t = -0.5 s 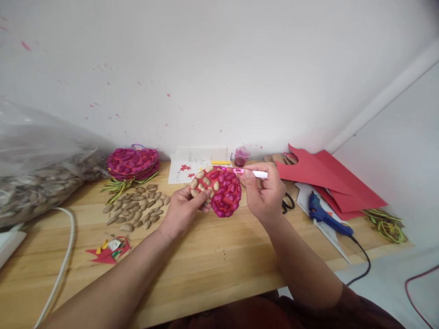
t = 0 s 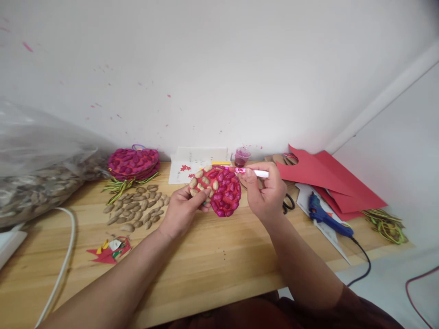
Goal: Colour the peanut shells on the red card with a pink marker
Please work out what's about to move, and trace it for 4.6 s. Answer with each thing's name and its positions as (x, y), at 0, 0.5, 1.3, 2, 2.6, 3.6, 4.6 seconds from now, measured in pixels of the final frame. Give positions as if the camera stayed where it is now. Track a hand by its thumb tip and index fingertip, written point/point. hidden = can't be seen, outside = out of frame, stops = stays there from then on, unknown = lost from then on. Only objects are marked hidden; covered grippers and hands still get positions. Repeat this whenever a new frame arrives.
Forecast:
pink marker with white barrel: (247, 172) (246, 172) (241, 175) (238, 175) (238, 176) (239, 174) (236, 180)
left hand: (214, 189)/(207, 196) (215, 189)/(208, 196) (215, 189)/(208, 195) (216, 190)/(205, 197) (212, 188)/(203, 196) (211, 188)/(203, 195) (211, 193)/(199, 203)
right hand: (247, 172)/(247, 170) (247, 172)/(247, 171) (241, 177)/(241, 173) (239, 177)/(238, 175) (239, 177)/(239, 175) (240, 176)/(240, 174) (233, 182)/(231, 179)

